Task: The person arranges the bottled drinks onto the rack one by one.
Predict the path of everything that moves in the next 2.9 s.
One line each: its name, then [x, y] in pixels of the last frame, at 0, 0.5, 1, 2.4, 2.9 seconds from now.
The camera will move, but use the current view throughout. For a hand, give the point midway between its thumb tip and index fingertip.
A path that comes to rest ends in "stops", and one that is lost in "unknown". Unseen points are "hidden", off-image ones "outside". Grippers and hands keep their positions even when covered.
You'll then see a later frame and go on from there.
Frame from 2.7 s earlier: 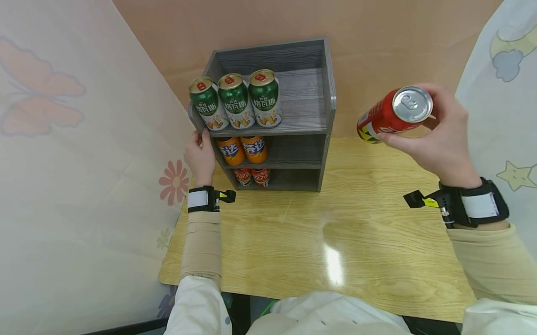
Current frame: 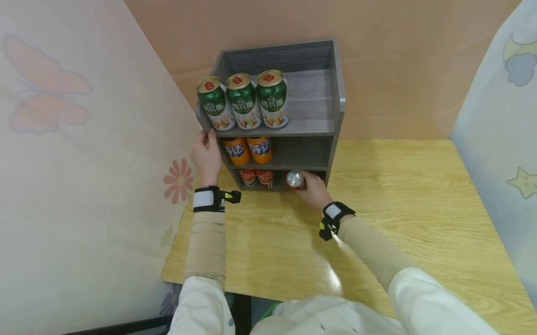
red cola can: [295, 181] [294, 178] [295, 178] [284, 178] [285, 179]
right hand: [300, 183] [300, 173] [301, 172] [294, 175] [302, 188]

